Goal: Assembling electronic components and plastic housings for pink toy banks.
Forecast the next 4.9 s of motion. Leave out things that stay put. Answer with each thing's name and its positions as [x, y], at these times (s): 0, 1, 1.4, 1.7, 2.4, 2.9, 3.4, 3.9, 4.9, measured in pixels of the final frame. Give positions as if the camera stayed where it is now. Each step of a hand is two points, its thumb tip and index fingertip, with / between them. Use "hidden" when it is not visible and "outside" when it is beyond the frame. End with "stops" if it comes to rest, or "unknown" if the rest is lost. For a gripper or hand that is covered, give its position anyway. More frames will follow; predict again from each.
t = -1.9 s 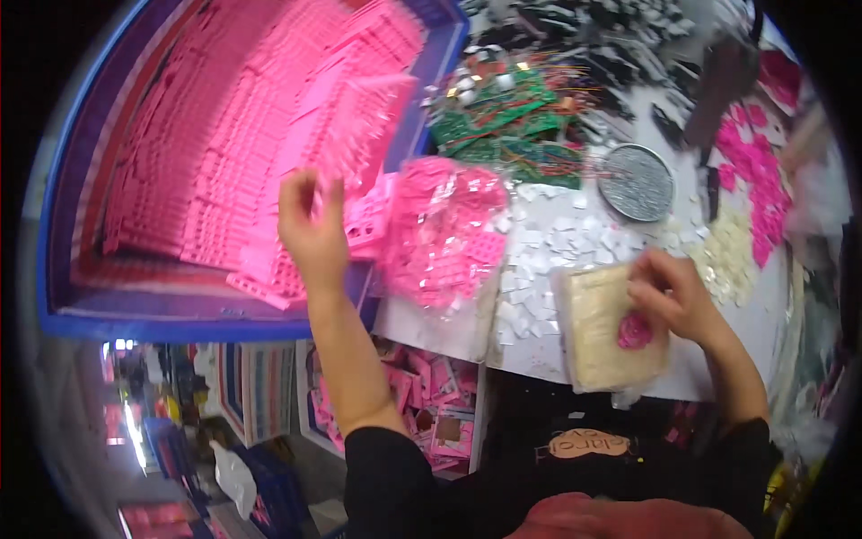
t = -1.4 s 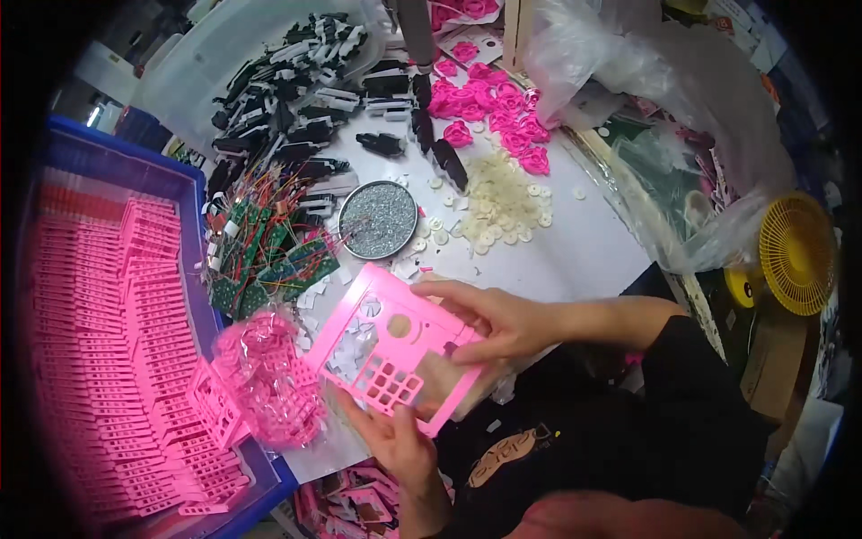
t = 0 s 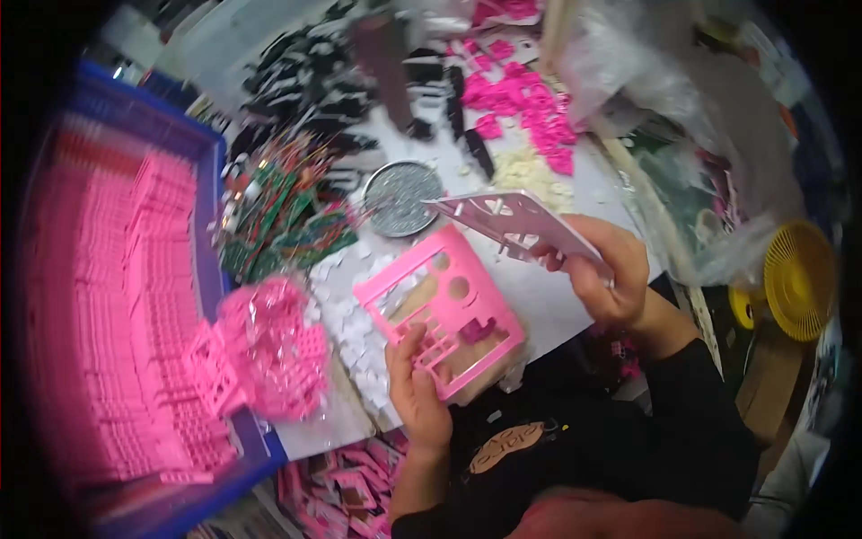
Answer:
pink plastic housing panel: [439, 313] [437, 324] [421, 334] [423, 335] [415, 345] [389, 338] [384, 343] [381, 359] [384, 358]
cartoon-printed faceplate: [519, 229] [376, 371] [423, 370] [421, 370] [416, 377] [392, 359] [390, 372] [381, 377] [384, 379]
left hand: [434, 364]/[414, 329] [392, 369]/[300, 359] [439, 382]/[359, 358] [437, 380]/[356, 354] [440, 385]/[364, 365] [340, 376]/[338, 354] [339, 391]/[334, 363] [374, 359]/[306, 347] [400, 369]/[304, 360]
right hand: [571, 252]/[549, 207] [456, 321]/[433, 303] [437, 344]/[414, 322] [437, 351]/[413, 329] [436, 378]/[404, 335] [457, 378]/[423, 341] [449, 378]/[424, 336] [449, 392]/[417, 354] [459, 390]/[408, 353]

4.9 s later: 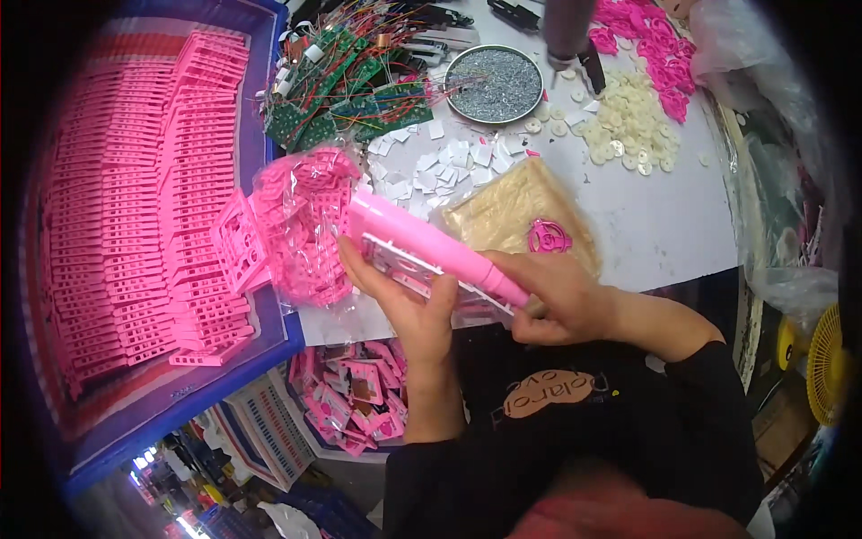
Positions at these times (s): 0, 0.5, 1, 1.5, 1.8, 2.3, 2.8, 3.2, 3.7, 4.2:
pink plastic housing panel: [439, 256] [435, 236] [439, 191] [532, 247] [529, 239] [530, 247] [526, 230] [581, 235] [555, 250] [528, 233]
cartoon-printed faceplate: [434, 280] [436, 260] [443, 213] [523, 237] [517, 224] [521, 230] [516, 214] [569, 220] [544, 231] [515, 213]
left hand: [455, 273]/[343, 242] [326, 258]/[353, 237] [378, 274]/[401, 234] [474, 277]/[489, 255] [476, 278]/[481, 259] [479, 252]/[483, 230] [462, 232]/[458, 210] [533, 288]/[537, 276] [496, 271]/[473, 230] [488, 260]/[427, 213]
right hand: [515, 314]/[472, 258] [520, 279]/[498, 233] [539, 250]/[514, 215] [582, 259]/[560, 214] [576, 240]/[543, 200] [577, 242]/[560, 218] [574, 226]/[556, 205] [605, 194]/[587, 160] [596, 210]/[582, 154] [570, 190]/[554, 142]

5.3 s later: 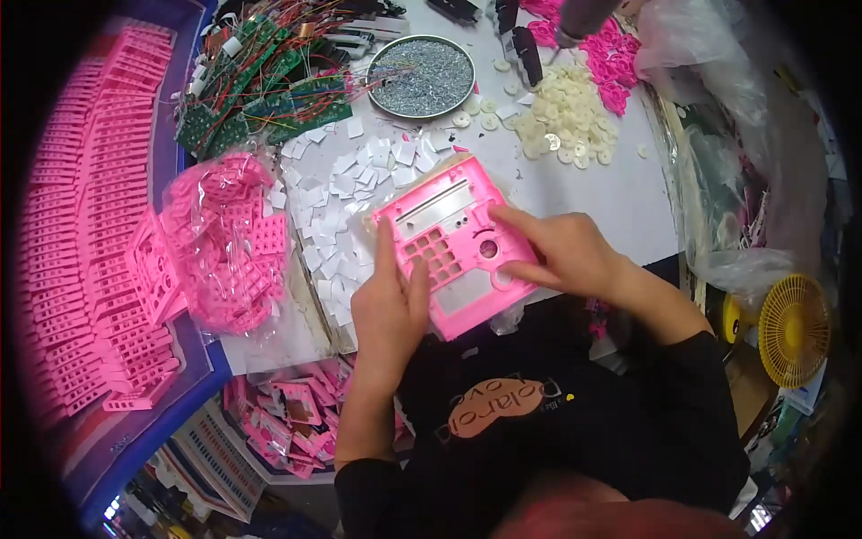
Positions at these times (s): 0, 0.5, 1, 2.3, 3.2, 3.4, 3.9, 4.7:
cartoon-printed faceplate: [447, 224] [440, 219] [442, 214] [430, 216] stops
electric screwdriver: [583, 16] hidden hidden hidden [563, 20] [676, 81] [682, 245] [603, 204]
left hand: [419, 266]/[377, 221] [443, 277]/[422, 227] [467, 288]/[471, 259] [465, 294]/[463, 262] [427, 73]/[410, 82] [483, 212]/[467, 208] [483, 279]/[484, 271] [418, 86]/[407, 87]
right hand: [508, 272]/[493, 206] [500, 262]/[475, 213] [493, 117]/[493, 106] [482, 237]/[474, 217] outside [578, 125]/[545, 55] [544, 302]/[541, 249] [489, 250]/[485, 213]

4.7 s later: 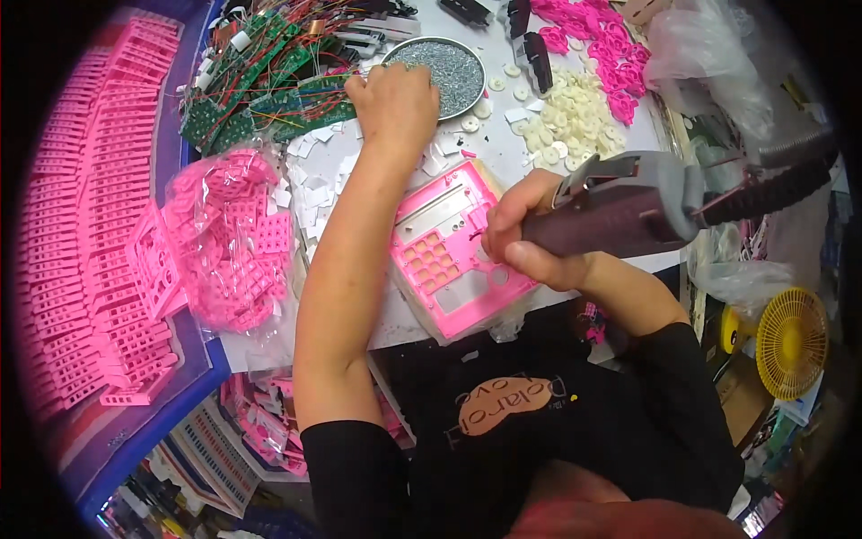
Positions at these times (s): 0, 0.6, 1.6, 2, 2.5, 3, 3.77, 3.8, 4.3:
electric screwdriver: [613, 216] [637, 193] [655, 234] [660, 89] [646, 30] stops
pink button keypad: [273, 233] [273, 233] [273, 233] [273, 235] [386, 284] [431, 266] hidden hidden hidden
left hand: [431, 86]/[419, 87] [455, 201]/[453, 194] [476, 269]/[474, 266] [279, 236]/[265, 227] [342, 269]/[364, 269] [421, 306]/[416, 291] [239, 94]/[231, 99] [220, 89]/[211, 96] [208, 96]/[185, 116]
right hand: [499, 257]/[496, 219] [534, 250]/[513, 193] [545, 301]/[537, 233] [578, 117]/[556, 69] [473, 271]/[454, 268] [438, 248]/[439, 232] [467, 335]/[423, 264] [466, 333]/[424, 263] [469, 336]/[426, 271]

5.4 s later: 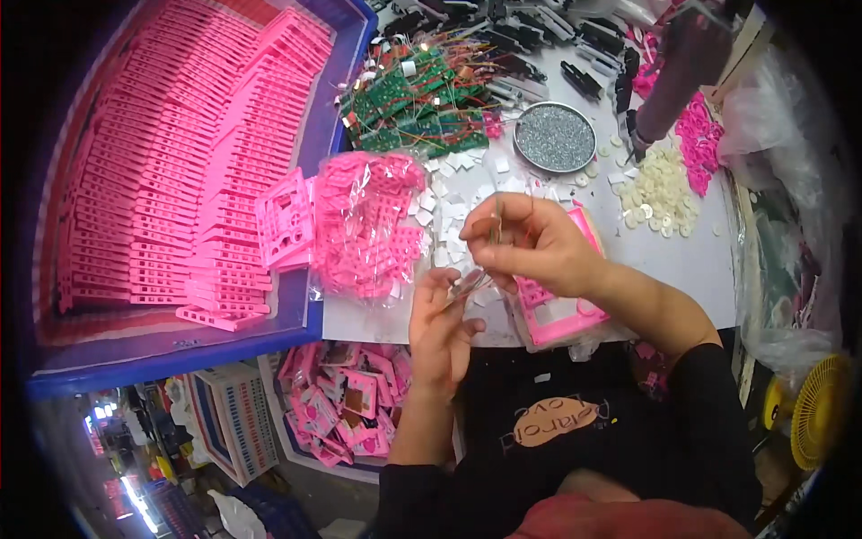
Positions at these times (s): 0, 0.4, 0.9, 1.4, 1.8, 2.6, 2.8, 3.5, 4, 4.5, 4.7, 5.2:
circuit board with wires: [466, 287] [489, 287] [474, 289] [468, 300] [463, 293] [561, 278] [546, 269] [535, 275] [539, 274] [533, 274] [530, 269] [541, 269]
left hand: [459, 304]/[437, 265] [458, 321]/[486, 310] [466, 309]/[475, 278] [464, 314]/[464, 276] [462, 312]/[467, 289] [547, 375]/[554, 333] [530, 381]/[530, 338] [507, 311]/[507, 301] [501, 306]/[502, 298] [517, 316]/[520, 298] [535, 325]/[537, 299] [543, 197]/[540, 192]
right hand: [483, 261]/[467, 239] [508, 269]/[490, 252] [518, 234]/[526, 252] [485, 271]/[504, 285] [598, 311]/[614, 331] [569, 291]/[548, 263] [563, 276]/[536, 250] [549, 278]/[535, 253] [553, 279]/[537, 249] [553, 279]/[539, 247] [562, 280]/[544, 243] [563, 321]/[543, 278]

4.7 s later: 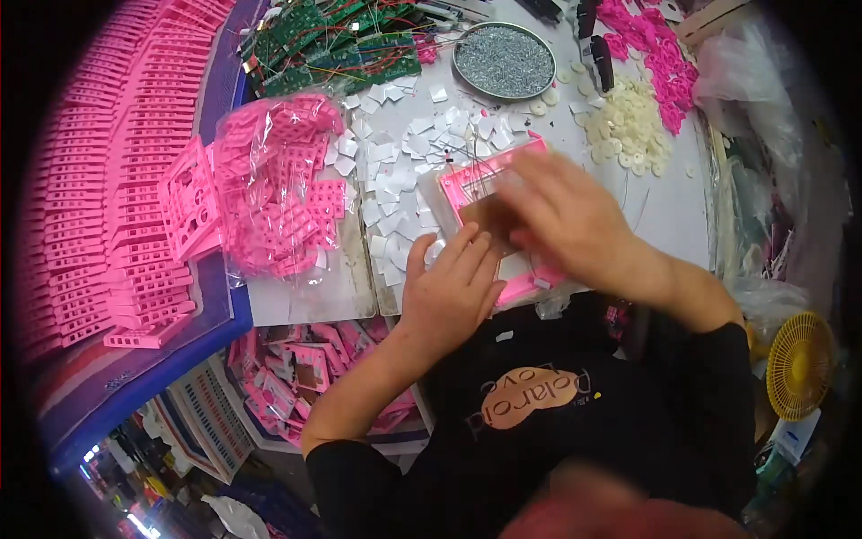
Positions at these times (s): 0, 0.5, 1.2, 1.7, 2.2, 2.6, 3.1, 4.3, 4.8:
electric screwdriver: [659, 12] [659, 12] [659, 12] [633, 12] [607, 14] [643, 154] [620, 167] [644, 239] [671, 252]
left hand: [494, 282]/[494, 251] [497, 129]/[491, 123] [497, 33]/[482, 37] [499, 239]/[490, 238] [498, 257]/[497, 256] [502, 255]/[502, 252] [503, 256]/[502, 255] [469, 274]/[449, 302] [501, 272]/[498, 266]
right hand: [526, 229]/[502, 186] [526, 274]/[499, 226] [523, 276]/[503, 232] [530, 263]/[512, 246] [654, 7]/outside [523, 181]/[537, 157] [498, 205]/[516, 180] [526, 276]/[542, 250] [565, 304]/[560, 260]

